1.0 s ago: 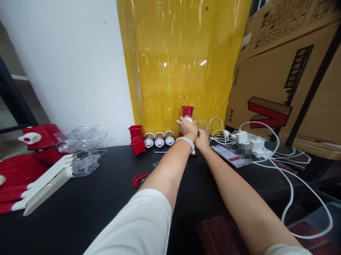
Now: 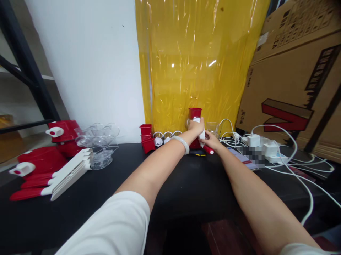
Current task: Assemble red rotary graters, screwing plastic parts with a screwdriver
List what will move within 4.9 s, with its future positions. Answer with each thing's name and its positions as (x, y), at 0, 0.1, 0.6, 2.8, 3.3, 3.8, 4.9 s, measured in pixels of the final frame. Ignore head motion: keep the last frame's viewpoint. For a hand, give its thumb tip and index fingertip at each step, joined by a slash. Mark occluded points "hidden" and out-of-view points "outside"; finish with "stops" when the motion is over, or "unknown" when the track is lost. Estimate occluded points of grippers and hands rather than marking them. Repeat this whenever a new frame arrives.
white crank handle with red grip: (66, 166) (66, 166) (66, 166) hidden hidden hidden (149, 142)
left hand: (202, 117)/(195, 122) (199, 117)/(195, 122) (195, 138)/(191, 126) unknown
right hand: (198, 140)/(198, 131) (198, 139)/(198, 132) (198, 139)/(199, 132) (176, 140)/(176, 128) (176, 141)/(176, 129) (173, 144)/(171, 136) (153, 172)/(152, 172)

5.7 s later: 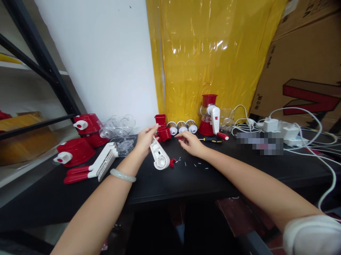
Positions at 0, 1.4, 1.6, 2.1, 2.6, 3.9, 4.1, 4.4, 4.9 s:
white crank handle with red grip: (158, 152) (172, 129) (176, 128) (170, 125) (176, 129) stops
small red plastic latch: (180, 141) hidden hidden (184, 130) stops
left hand: (160, 125)/(160, 127) (164, 128)/(165, 126) (174, 136)/(172, 128) (169, 130)/(172, 135) (174, 133)/(177, 139) (175, 136)/(176, 142) stops
right hand: (180, 141)/(175, 138) (177, 141)/(169, 132) (182, 136)/(175, 128) (183, 129)/(185, 128) (183, 131)/(184, 132) (180, 136)/(185, 131) stops

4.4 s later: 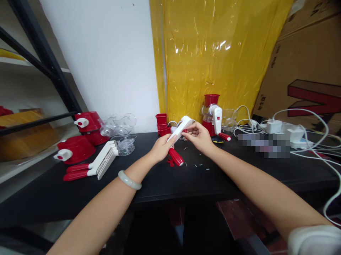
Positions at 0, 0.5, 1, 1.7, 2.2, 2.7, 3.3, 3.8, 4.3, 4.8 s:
white crank handle with red grip: (179, 130) (179, 130) (180, 131) (179, 133) (175, 136) stops
small red plastic latch: (184, 132) (185, 132) (185, 133) hidden hidden (179, 132) (179, 136) stops
left hand: (177, 136)/(178, 141) (177, 136)/(178, 141) (178, 137)/(177, 143) (173, 131)/(180, 142) (168, 134)/(184, 141) (171, 140)/(181, 137) (178, 150)/(176, 143) (176, 151)/(175, 144) stops
right hand: (182, 135)/(188, 131) (182, 135)/(188, 129) (182, 135)/(195, 116) (183, 135)/(189, 122) (183, 136)/(186, 126) (185, 135)/(184, 124) (210, 172)/(201, 155) (196, 161)/(196, 150) (194, 163)/(194, 151) (188, 166)/(184, 162)

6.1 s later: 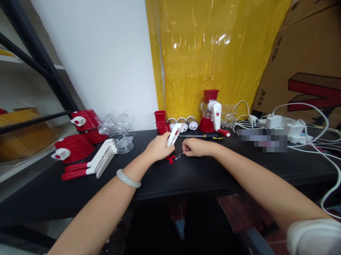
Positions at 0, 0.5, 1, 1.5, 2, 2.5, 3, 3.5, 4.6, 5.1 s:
white crank handle with red grip: (174, 133) (175, 134) (176, 135) (177, 135) (177, 135) (178, 134) (179, 134) (179, 135) (162, 129) (164, 129)
small red plastic latch: (176, 132) hidden hidden hidden hidden (181, 131) (183, 131) (182, 131) (164, 129) (165, 129)
small metal spring: (183, 153) (181, 139) (179, 137) (179, 137) (180, 135) hidden hidden hidden hidden hidden
white crank cover plate: (106, 164) (106, 164) (106, 164) (106, 164) (106, 164) (106, 164) (106, 164) (106, 164) (106, 164) (110, 150)
left hand: (173, 146)/(173, 138) (173, 147)/(174, 138) (176, 148)/(176, 138) (177, 148)/(178, 140) (177, 150)/(181, 137) (178, 148)/(181, 136) (179, 149)/(183, 135) (179, 149)/(183, 134) (165, 137)/(161, 135) (166, 137)/(161, 137)
right hand: (186, 154)/(185, 153) (181, 140)/(185, 139) (179, 138)/(184, 136) (177, 139)/(182, 137) (179, 137)/(187, 132) (181, 134)/(184, 118) (181, 134)/(185, 117) (181, 133)/(186, 118) (111, 152)/(110, 151) unknown

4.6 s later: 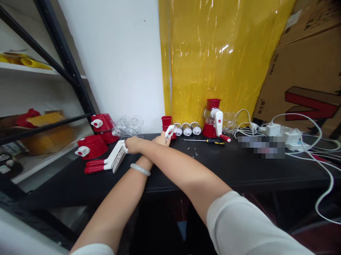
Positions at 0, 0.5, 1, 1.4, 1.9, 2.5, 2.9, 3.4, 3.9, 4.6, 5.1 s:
white crank cover plate: (119, 161) (125, 149) (131, 135) (190, 129) (191, 129) (184, 131) (184, 131) (181, 132) stops
left hand: (172, 139)/(168, 138) (173, 139)/(168, 139) (172, 138)/(170, 133) (170, 136)/(167, 137) (171, 136)/(168, 137) (171, 130)/(174, 131) (179, 136)/(177, 128) (181, 138)/(177, 128) stops

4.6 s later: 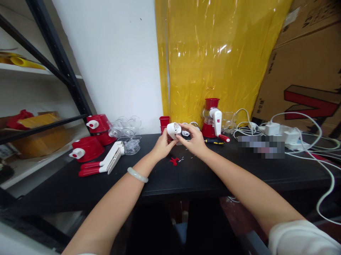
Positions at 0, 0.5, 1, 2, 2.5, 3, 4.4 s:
white crank cover plate: (178, 134) (178, 134) (178, 134) (178, 136) (171, 132) (167, 130) (171, 131)
left hand: (178, 139)/(174, 128) (178, 140)/(174, 127) (178, 140)/(175, 127) (181, 142)/(176, 126) (175, 135)/(171, 128) (171, 132)/(171, 129) (175, 130)/(172, 126)
right hand: (178, 136)/(177, 125) (178, 137)/(177, 126) (178, 137)/(176, 126) (176, 137)/(177, 122) (176, 136)/(174, 128) (174, 140)/(172, 135) (174, 137)/(175, 139)

